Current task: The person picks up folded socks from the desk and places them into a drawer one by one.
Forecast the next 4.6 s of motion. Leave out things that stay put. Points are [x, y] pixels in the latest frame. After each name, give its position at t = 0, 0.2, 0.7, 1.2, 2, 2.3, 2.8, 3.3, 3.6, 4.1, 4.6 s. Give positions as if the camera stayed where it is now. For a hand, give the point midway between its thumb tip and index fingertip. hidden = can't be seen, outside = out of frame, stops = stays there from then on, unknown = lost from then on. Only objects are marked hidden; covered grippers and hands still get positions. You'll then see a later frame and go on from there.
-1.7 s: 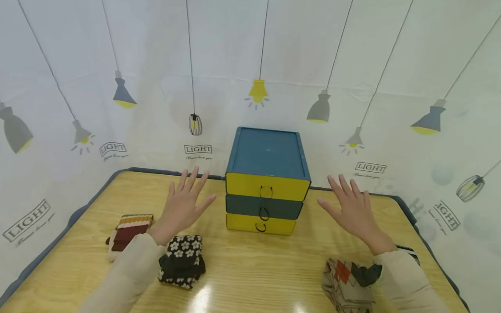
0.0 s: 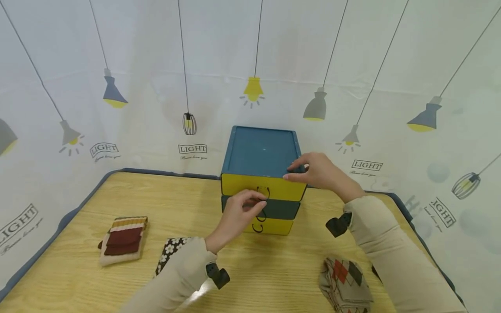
yellow drawer: [263, 188] [263, 188] [263, 197] [264, 233] [265, 249] stops
maroon and cream striped socks: [124, 240] [124, 240] [124, 240] [124, 240] [124, 240] [124, 240] [124, 240] [125, 242] [125, 243] [126, 241] [139, 212]
left hand: [266, 199] [266, 199] [265, 210] [266, 247] [246, 260] [180, 237] [133, 215] [127, 224] [130, 228] [129, 223] [136, 192]

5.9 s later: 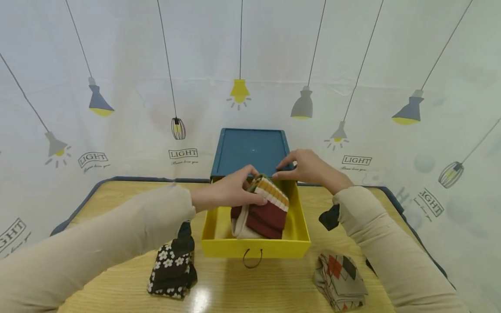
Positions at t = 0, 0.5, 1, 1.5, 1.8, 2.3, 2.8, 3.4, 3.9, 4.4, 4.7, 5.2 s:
maroon and cream striped socks: [262, 209] [277, 210] [276, 212] stops
dark floral socks: [172, 271] [172, 271] [172, 271] [172, 271] [172, 271] [172, 271] [172, 270] [165, 250] [151, 206] [217, 185] [235, 199] [233, 208]
left hand: [263, 187] [270, 190] [272, 191] [259, 186] [216, 173] [183, 230] [179, 249] [168, 228] [150, 184] [216, 165] [238, 179] [236, 193]

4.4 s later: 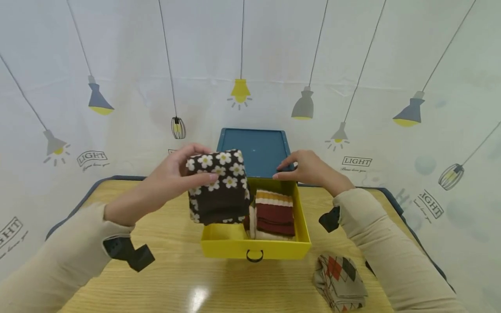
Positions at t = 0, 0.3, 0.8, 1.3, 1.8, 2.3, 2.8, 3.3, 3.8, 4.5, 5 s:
yellow drawer: [255, 250] [255, 250] [255, 250] [255, 250] [255, 250] [255, 250] [255, 250] [255, 250] [254, 240] [253, 197] [253, 188]
dark floral socks: [219, 187] [237, 201] [234, 209] [233, 209] [232, 206] [232, 206] [232, 206] [232, 206] [232, 206] [232, 206] hidden
left hand: [217, 166] [239, 180] [237, 194] [239, 190] [245, 184] [249, 223] [253, 260] [256, 264] [255, 252] [258, 208] [257, 198]

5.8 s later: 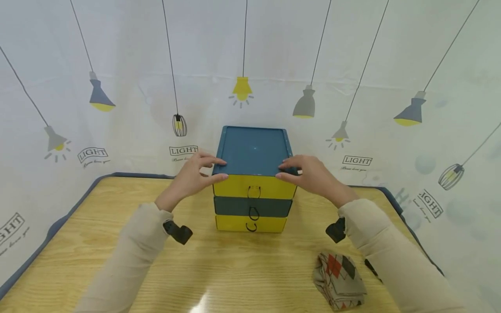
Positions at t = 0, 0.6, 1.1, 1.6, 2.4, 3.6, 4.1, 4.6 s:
blue drawer: [253, 207] [253, 207] [253, 207] [251, 240] [252, 268] stops
beige argyle socks: [340, 279] [340, 279] [340, 279] [340, 279] [340, 279] [337, 278] [342, 260] [287, 222]
right hand: [277, 173] [264, 207] [253, 219] [254, 255] [259, 283] [333, 258] [341, 238] [291, 205]

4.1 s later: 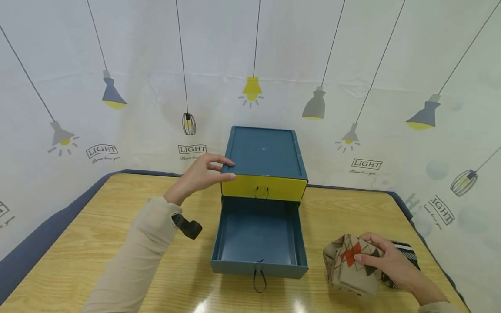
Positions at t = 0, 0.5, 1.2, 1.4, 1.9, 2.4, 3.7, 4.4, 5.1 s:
blue drawer: [259, 270] [259, 270] [259, 270] [259, 270] [259, 270] [259, 270] [258, 257] [260, 213] [260, 207]
beige argyle socks: [352, 264] [299, 224] [258, 233] [255, 232] [256, 232] [256, 232] [256, 232] hidden hidden
right hand: [350, 241] [301, 207] [258, 216] [256, 214] [259, 212] [269, 230] [261, 262] [262, 217] [267, 219]

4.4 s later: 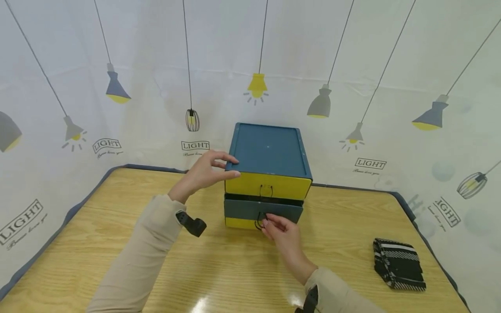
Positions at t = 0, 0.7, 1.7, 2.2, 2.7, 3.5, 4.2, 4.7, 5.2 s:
yellow drawer: [252, 223] [252, 223] [259, 244] [259, 279] stops
right hand: [265, 216] [270, 217] [263, 244] [264, 278] [272, 286] [378, 231] [396, 241] [393, 246] [390, 239]

